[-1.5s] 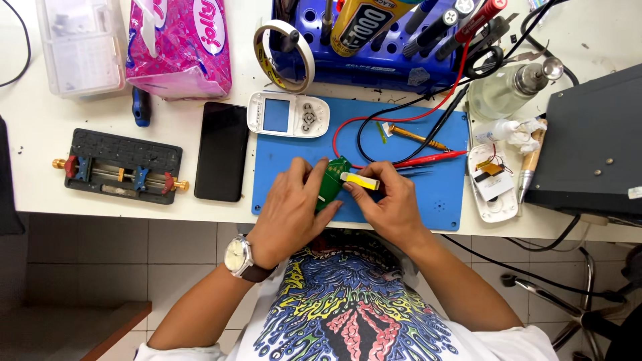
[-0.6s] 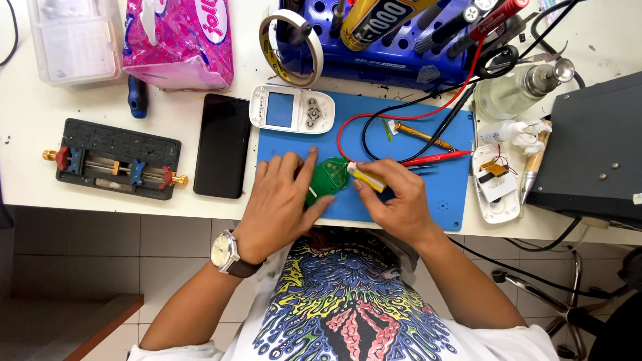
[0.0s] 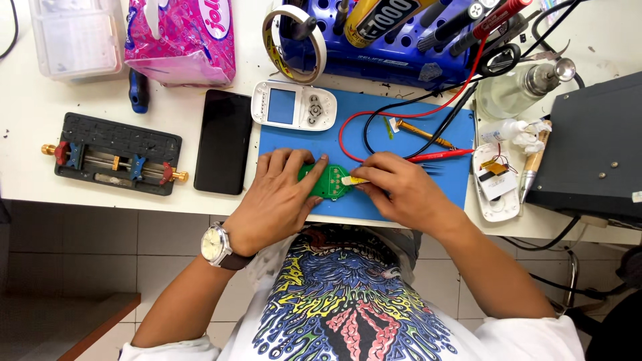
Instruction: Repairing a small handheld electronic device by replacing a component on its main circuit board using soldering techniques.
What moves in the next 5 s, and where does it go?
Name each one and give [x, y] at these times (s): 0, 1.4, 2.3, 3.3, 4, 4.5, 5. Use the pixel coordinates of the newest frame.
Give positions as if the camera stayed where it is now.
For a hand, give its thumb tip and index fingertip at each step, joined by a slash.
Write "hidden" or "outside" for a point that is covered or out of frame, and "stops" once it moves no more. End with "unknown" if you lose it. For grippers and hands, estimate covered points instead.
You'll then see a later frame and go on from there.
white eraser in yellow sleeve: [359, 180] [354, 188] [352, 188] [354, 189] [348, 171] [344, 173] [344, 175]
right hand: [361, 181]/[356, 178] [355, 187]/[353, 184] [350, 191]/[353, 193] [352, 195]/[355, 196] [348, 181]/[353, 182] stops

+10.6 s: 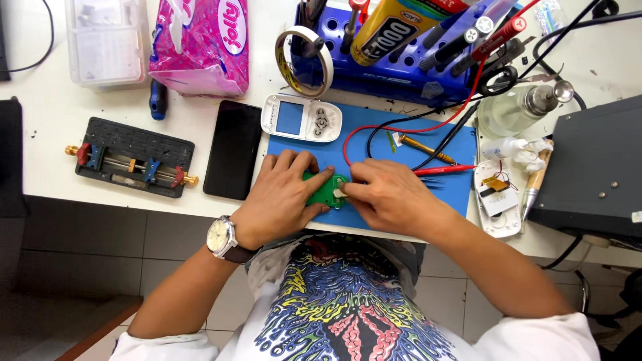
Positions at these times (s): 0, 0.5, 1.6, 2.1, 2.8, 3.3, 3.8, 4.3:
white eraser in yellow sleeve: [349, 193] [361, 189] [354, 199] [349, 200] [350, 201] [354, 195] [355, 188] [369, 162]
right hand: [348, 194]/[360, 198] [359, 191]/[362, 192] [350, 203]/[360, 208] [348, 202]/[356, 207] [348, 203]/[356, 206] [350, 199]/[359, 202] [357, 189]/[364, 195] [358, 174]/[361, 161]

